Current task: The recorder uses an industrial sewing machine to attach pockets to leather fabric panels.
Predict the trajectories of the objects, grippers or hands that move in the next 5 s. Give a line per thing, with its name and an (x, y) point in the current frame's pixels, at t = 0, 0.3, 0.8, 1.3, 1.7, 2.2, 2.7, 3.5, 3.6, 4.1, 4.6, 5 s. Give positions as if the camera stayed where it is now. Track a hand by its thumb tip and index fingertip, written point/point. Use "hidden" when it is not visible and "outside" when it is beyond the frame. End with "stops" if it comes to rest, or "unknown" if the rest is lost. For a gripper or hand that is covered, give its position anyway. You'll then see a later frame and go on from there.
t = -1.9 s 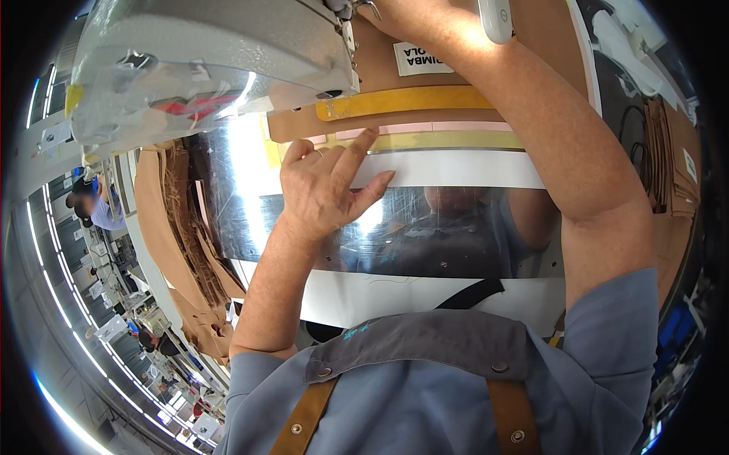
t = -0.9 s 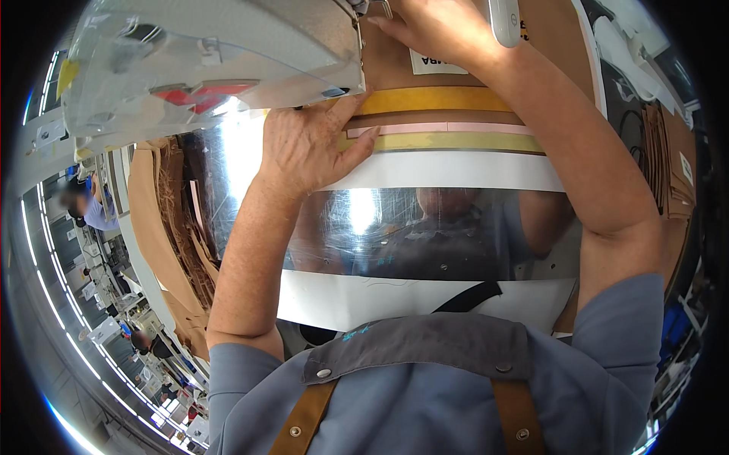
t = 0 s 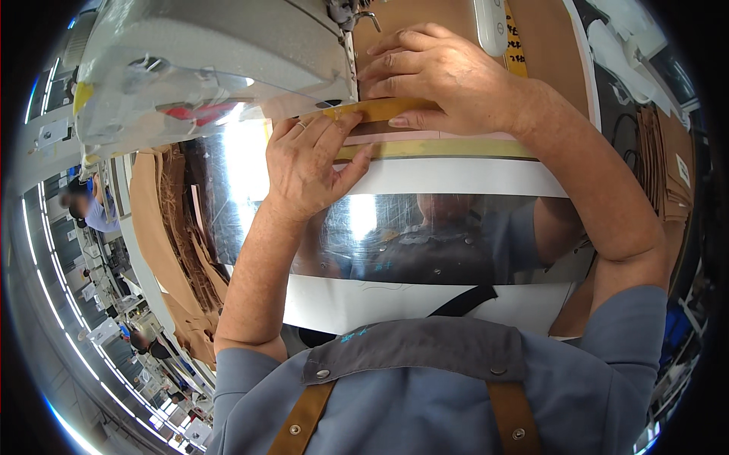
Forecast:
brown fabric panel with labelled pocket: (427, 55) (426, 55) (426, 55) (421, 54) (422, 53) (423, 50) (421, 54) (416, 54) (418, 52) (413, 56) (423, 79) (429, 99)
left hand: (360, 146)/(360, 112) (361, 144)/(359, 104) (372, 142)/(364, 96) (371, 142)/(363, 99) (372, 141)/(363, 99) (431, 158)/(380, 102) (433, 163)/(385, 109) (442, 147)/(392, 94) (443, 155)/(394, 99) (444, 165)/(391, 104) (420, 193)/(381, 133) (413, 215)/(382, 152)
right hand: (395, 121)/(373, 94) (391, 121)/(372, 96) (358, 63)/(350, 27) (358, 62)/(356, 22) (357, 66)/(362, 31) (372, 67)/(369, 25) (373, 68)/(374, 23) (370, 58)/(385, 32) (371, 58)/(381, 27) (375, 63)/(383, 25) (385, 62)/(374, 38) (383, 79)/(373, 55)

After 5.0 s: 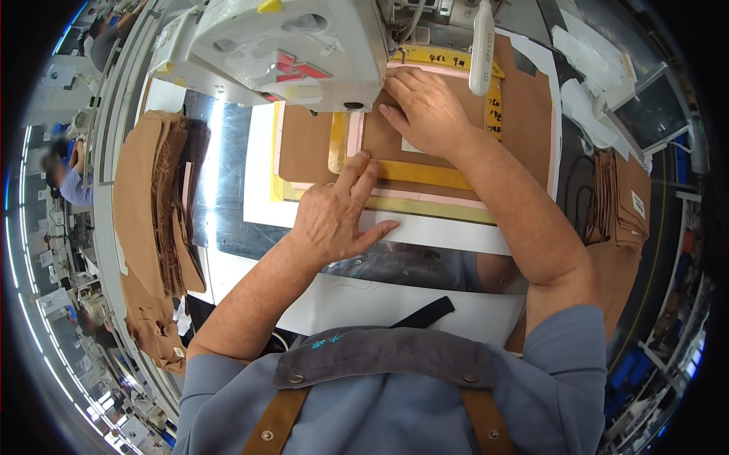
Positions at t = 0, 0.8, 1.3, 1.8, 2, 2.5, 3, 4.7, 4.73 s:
brown fabric panel with labelled pocket: (419, 127) (415, 158) (417, 168) stops
left hand: (389, 223)/(372, 164) (382, 256)/(363, 207) (368, 239)/(361, 200) (372, 168)/(366, 128) (372, 172)/(366, 129) (376, 174)/(370, 121) (377, 173)/(368, 121) (386, 173)/(369, 121) (385, 173)/(369, 121)
right hand: (385, 105)/(381, 84) (378, 144)/(374, 118) (381, 157)/(373, 126) (378, 158)/(375, 122) (387, 161)/(386, 126) (473, 147)/(481, 124) (477, 125)/(482, 126) (401, 163)/(421, 119) (398, 163)/(416, 118)

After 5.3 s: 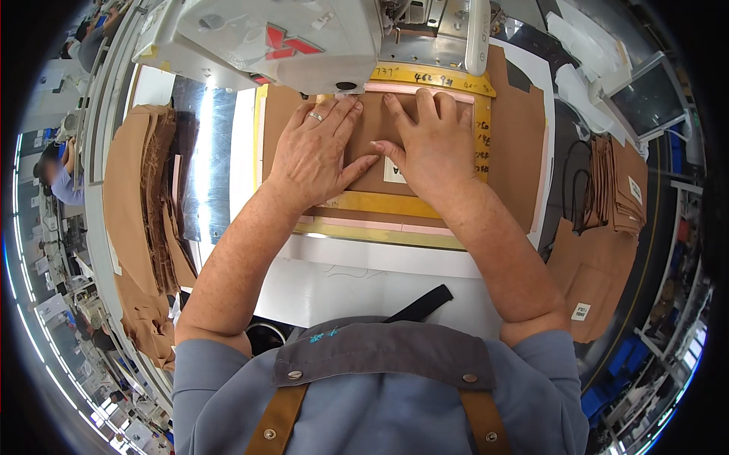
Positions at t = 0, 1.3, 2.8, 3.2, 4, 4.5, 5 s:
brown fabric panel with labelled pocket: (401, 150) (355, 144) (312, 143) stops
left hand: (375, 154)/(353, 104) (323, 143)/(302, 104) (334, 141)/(342, 107) (348, 143)/(359, 106) (356, 141)/(364, 103) (345, 159)/(362, 101) (346, 155)/(361, 110)
right hand: (377, 145)/(391, 98) (394, 143)/(411, 102) (351, 145)/(361, 105) (369, 170)/(368, 136) (367, 202)/(362, 183) (361, 201)/(362, 184) (366, 213)/(360, 186)

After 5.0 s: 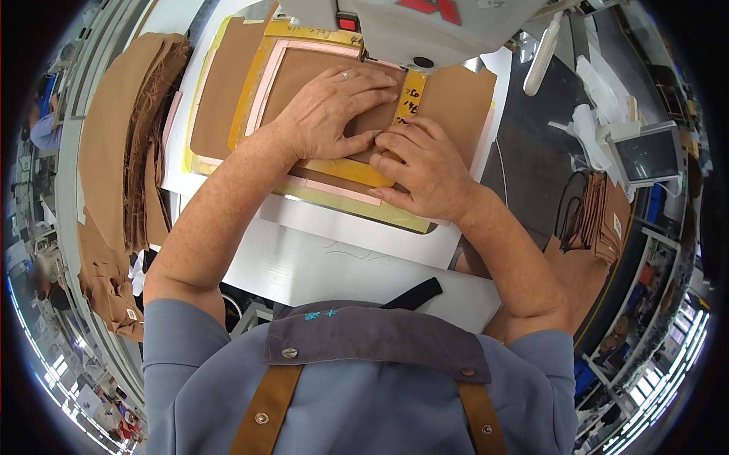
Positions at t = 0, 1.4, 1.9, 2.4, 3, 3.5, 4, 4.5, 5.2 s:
brown fabric panel with labelled pocket: (333, 109) (332, 112) (337, 102) (343, 81) (344, 62) (344, 49) (341, 45) (336, 46) (357, 62)
left hand: (368, 131)/(396, 90) (372, 131)/(392, 106) (373, 125)/(394, 99) (377, 110)/(395, 92) (384, 107)/(397, 89) (386, 115)/(393, 83) (369, 104)/(384, 76) (357, 115)/(377, 80) (276, 142)/(278, 115)
right hand: (377, 194)/(379, 165) (377, 193)/(379, 165) (377, 185)/(382, 157) (382, 166)/(385, 140) (399, 138)/(401, 112) (409, 118)/(412, 96) (416, 100)/(423, 80) (418, 101)/(420, 79) (458, 104)/(472, 78)

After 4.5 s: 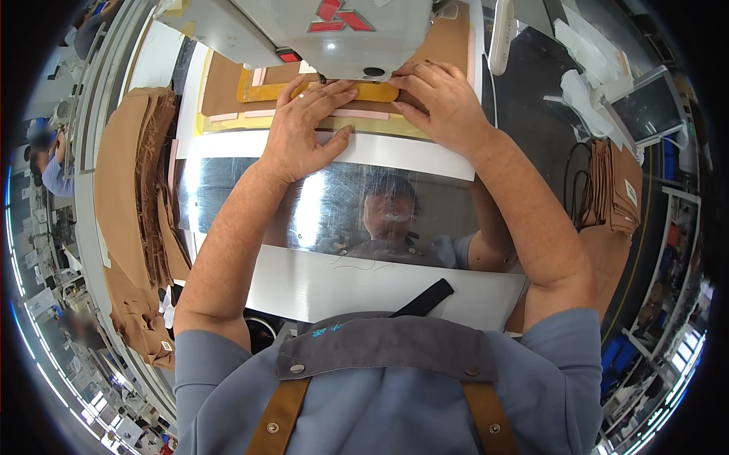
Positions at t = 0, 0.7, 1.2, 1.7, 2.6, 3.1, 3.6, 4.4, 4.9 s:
brown fabric panel with labelled pocket: (308, 68) (331, 79) (421, 62) (420, 60) (429, 158) (421, 180) (550, 253) (585, 282) (585, 282)
left hand: (340, 132)/(352, 93) (271, 171)/(268, 145) (291, 130)/(284, 107) (308, 108)/(302, 84) (315, 211)/(304, 200) (309, 228)/(273, 215) (428, 282)/(420, 277) (316, 186)/(313, 183) (316, 191)/(309, 185)
right hand: (396, 105)/(394, 83) (437, 99)/(446, 69) (510, 110)/(535, 91) (507, 113)/(520, 94) (519, 201)/(525, 186) (521, 199)/(548, 184) (625, 278)/(632, 269) (575, 196)/(579, 187) (567, 104)/(565, 95)

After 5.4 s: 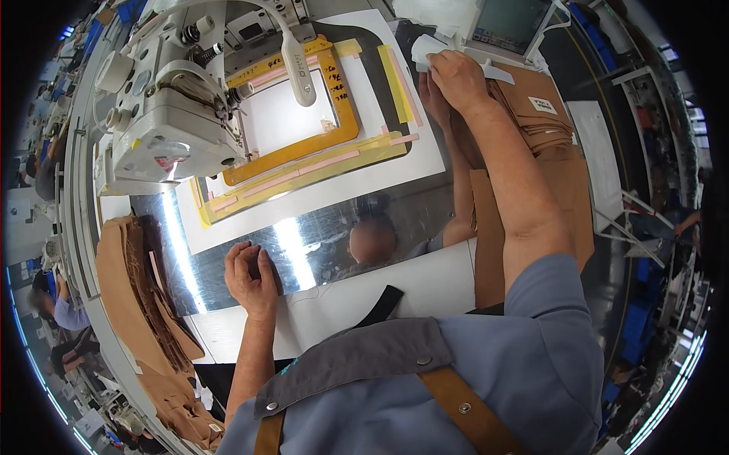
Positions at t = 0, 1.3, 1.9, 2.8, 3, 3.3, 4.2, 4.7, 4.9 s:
thin white backing sheet: (428, 50) (312, 164) (297, 169) (293, 130) (293, 128) (293, 130) (289, 128) (311, 112) (309, 108)
left hand: (261, 252)/(254, 250) (289, 203)/(280, 180) (324, 226)/(302, 191) (336, 196)/(286, 148) (307, 189)/(256, 161) (320, 218)/(267, 179) (315, 206)/(266, 170) (329, 192)/(277, 152) (330, 185)/(277, 145)
right hand: (435, 68)/(428, 60) (354, 206)/(351, 159) (333, 203)/(334, 147) (329, 197)/(330, 144) (331, 195)/(332, 144) (330, 195)/(332, 143) (326, 195)/(334, 141) (345, 169)/(350, 126) (344, 161)/(353, 119)

